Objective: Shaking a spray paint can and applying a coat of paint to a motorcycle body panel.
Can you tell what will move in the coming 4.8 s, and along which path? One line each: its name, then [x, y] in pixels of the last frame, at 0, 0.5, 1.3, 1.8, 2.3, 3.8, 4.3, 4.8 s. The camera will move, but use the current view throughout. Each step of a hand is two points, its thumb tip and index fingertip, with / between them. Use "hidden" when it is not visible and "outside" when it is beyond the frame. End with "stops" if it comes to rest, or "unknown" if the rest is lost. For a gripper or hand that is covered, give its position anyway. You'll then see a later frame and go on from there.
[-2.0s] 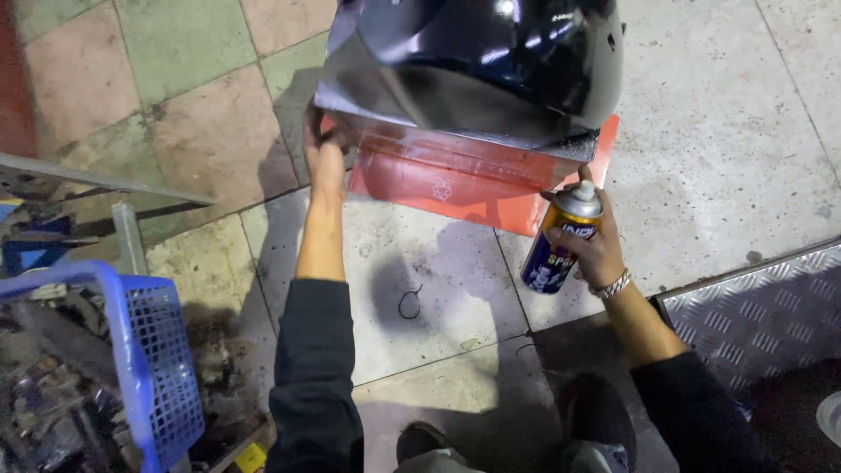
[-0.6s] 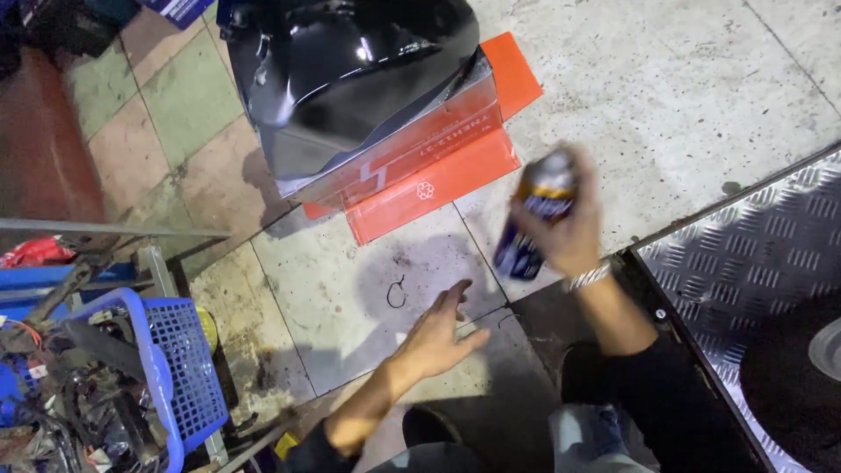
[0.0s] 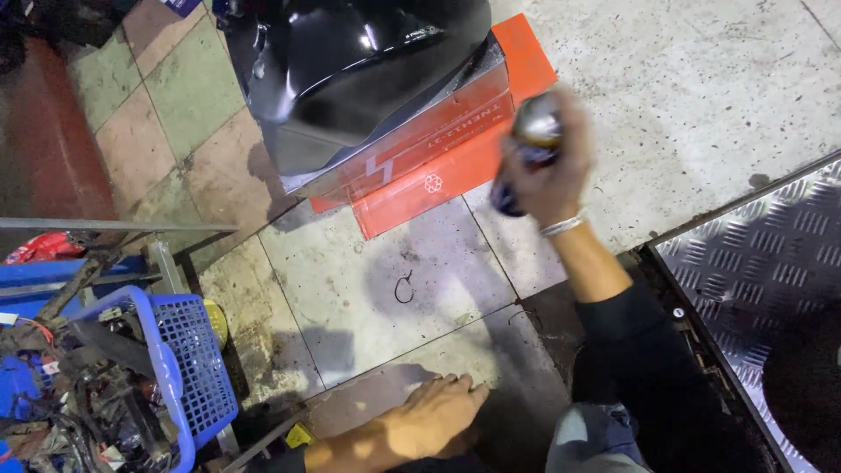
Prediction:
spray paint can: [528, 151] [482, 171] [487, 167] [507, 152] [486, 161] [319, 247] [296, 277] [467, 173]
left hand: [447, 414]/[474, 398] [470, 441]/[485, 401] [462, 453]/[483, 405] [441, 431]/[479, 407] [434, 442]/[482, 411] [434, 451]/[447, 415] [465, 450]/[473, 418] [452, 437]/[460, 418]
right hand: [498, 141]/[532, 108] [456, 173]/[470, 142] [462, 166]/[484, 129] [477, 141]/[511, 97] [457, 147]/[479, 108] [308, 264]/[292, 228] [303, 285]/[267, 265] [450, 161]/[464, 124]

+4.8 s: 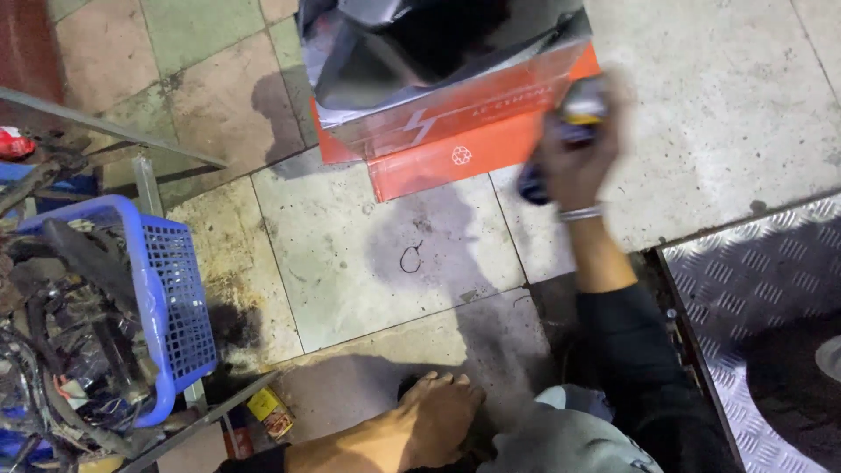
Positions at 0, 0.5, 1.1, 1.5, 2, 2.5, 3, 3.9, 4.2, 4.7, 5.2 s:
spray paint can: [565, 138] [562, 142] [517, 185] [572, 103] [561, 58] [563, 95] [601, 148] [515, 181] [501, 194] [535, 151] [575, 95]
orange cardboard box: [453, 110] [453, 110] [453, 110] [443, 109] [432, 109] [432, 100] [442, 86] stops
black motorcycle body panel: [434, 33] [434, 33] [434, 33] [421, 0] outside outside outside stops
left hand: [465, 417]/[473, 398] [446, 438]/[457, 401] [387, 282]/[375, 259] [344, 172]/[306, 155] [381, 199]/[330, 173] [432, 206]/[371, 182] [485, 282]/[474, 255] [525, 346]/[518, 315] [525, 345]/[516, 314] [529, 346]/[521, 316] [532, 346]/[524, 316]
right hand: [543, 125]/[585, 85] [536, 118]/[598, 85] [486, 176]/[524, 125] [605, 49]/[622, 28] [588, 1]/outside [591, 38]/[593, 18] [561, 134]/[621, 71] [493, 198]/[496, 145] [488, 207]/[490, 157] [508, 157]/[522, 119] [535, 95]/[577, 35]

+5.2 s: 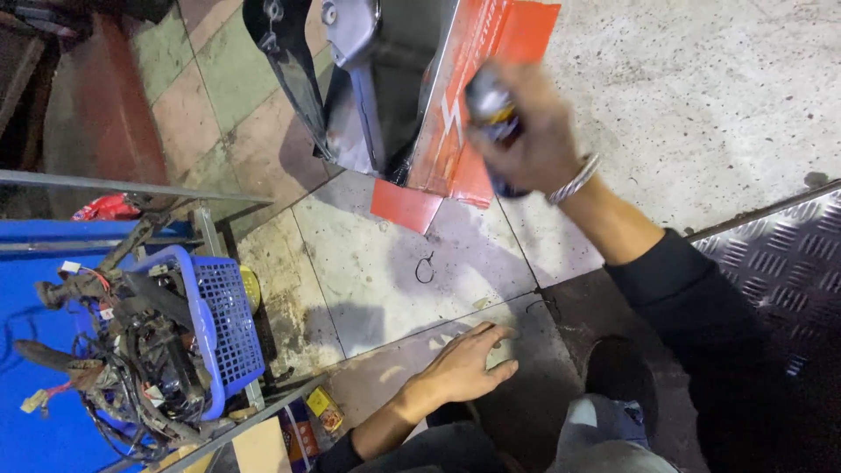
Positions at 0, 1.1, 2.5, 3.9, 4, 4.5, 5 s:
spray paint can: [497, 129] [432, 136] [415, 211] [418, 226] [429, 244] [428, 217] [382, 198]
left hand: [510, 366]/[511, 333] [512, 362]/[512, 330] [504, 356]/[504, 321] [505, 351]/[507, 320] [498, 347]/[499, 317] [481, 333]/[487, 303] [480, 325]/[482, 295]
right hand: [463, 132]/[478, 77] [414, 169]/[403, 111] [410, 229]/[384, 176] [419, 242]/[388, 201] [432, 263]/[399, 220] [416, 229]/[395, 165] [398, 215]/[340, 166]

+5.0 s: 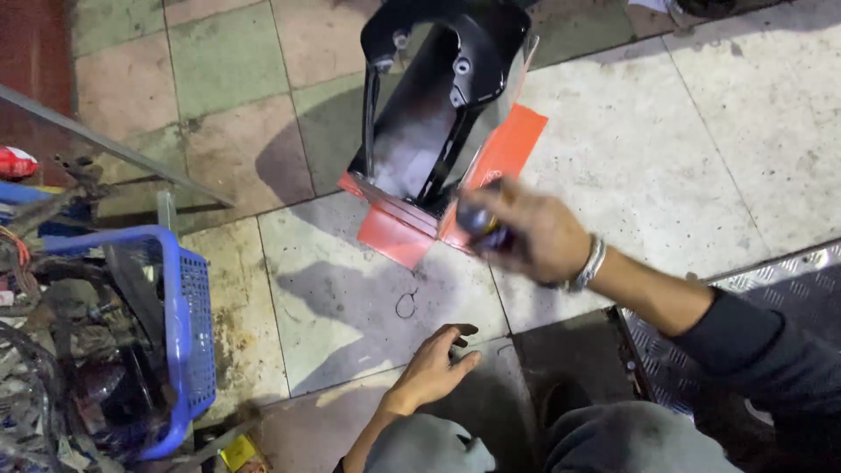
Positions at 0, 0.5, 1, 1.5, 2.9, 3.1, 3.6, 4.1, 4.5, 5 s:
spray paint can: [485, 221] [596, 206] [575, 287] [632, 250] [623, 237] [545, 243] [522, 234] [560, 182] [599, 158] [546, 177]
orange cardboard box: [440, 158] [443, 155] [442, 170] [477, 197] stops
black motorcycle body panel: [453, 46] [456, 45] [455, 56] [495, 89] stops
left hand: [474, 359]/[471, 333] [390, 248]/[366, 226] [377, 215]/[357, 186] [410, 283]/[404, 256] [504, 400]/[514, 374] [498, 356]/[499, 339] [484, 366]/[510, 337] [496, 369]/[513, 343] [506, 367]/[517, 343] [520, 365]/[520, 346]
right hand: [480, 239]/[466, 183] [567, 190]/[606, 125] [554, 263]/[587, 212] [598, 227]/[673, 176] [579, 230]/[633, 182] [526, 256]/[548, 205] [507, 249]/[517, 190] [524, 193]/[546, 126] [557, 142]/[603, 84] [511, 191]/[525, 127]

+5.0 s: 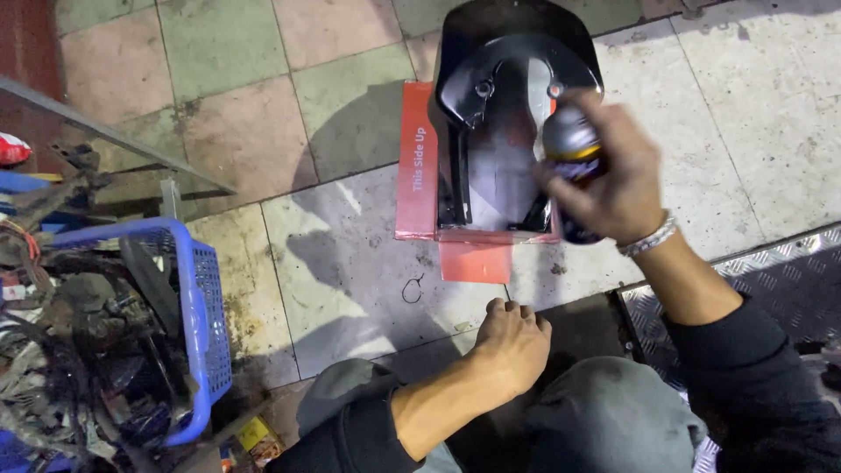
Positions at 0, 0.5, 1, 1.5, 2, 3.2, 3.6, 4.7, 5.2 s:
spray paint can: [576, 168] [543, 168] [511, 207] [522, 197] [517, 221] [517, 263] [590, 293] [433, 288] [411, 280]
left hand: [526, 348]/[524, 330] [537, 354]/[531, 332] [543, 352]/[535, 336] [545, 358]/[533, 344] [553, 366]/[539, 349] [562, 381]/[552, 362] [558, 403]/[552, 375] [430, 288]/[393, 240] [439, 274]/[398, 230]
right hand: [536, 180]/[559, 115] [508, 184]/[523, 122] [501, 232]/[491, 172] [492, 211]/[499, 149] [493, 233]/[498, 176] [509, 285]/[497, 227] [610, 270]/[622, 257] [446, 333]/[459, 267] [450, 380]/[447, 311]

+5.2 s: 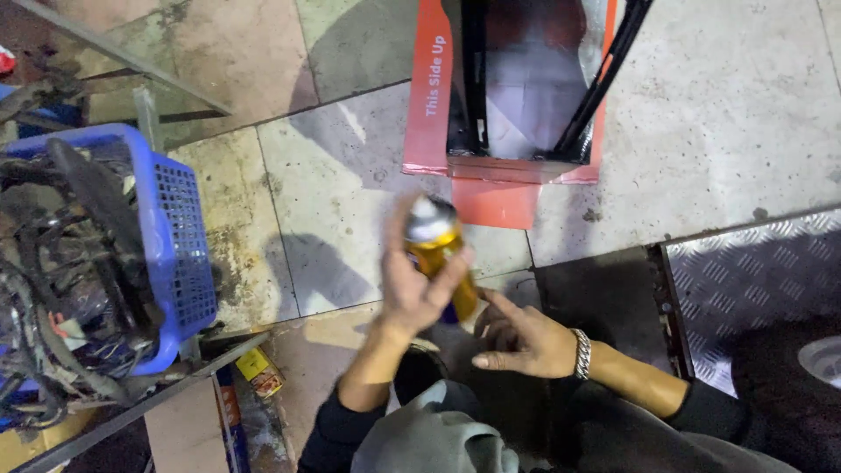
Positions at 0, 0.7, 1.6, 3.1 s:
spray paint can: [438, 258] [437, 232] [431, 196] [526, 239]
left hand: [472, 252]/[423, 195] [470, 234]/[447, 191] [473, 199]/[443, 144] [552, 237]/[490, 179]
right hand: [481, 365]/[481, 287] [496, 346]/[482, 304] [502, 350]/[487, 313] [536, 310]/[569, 216]

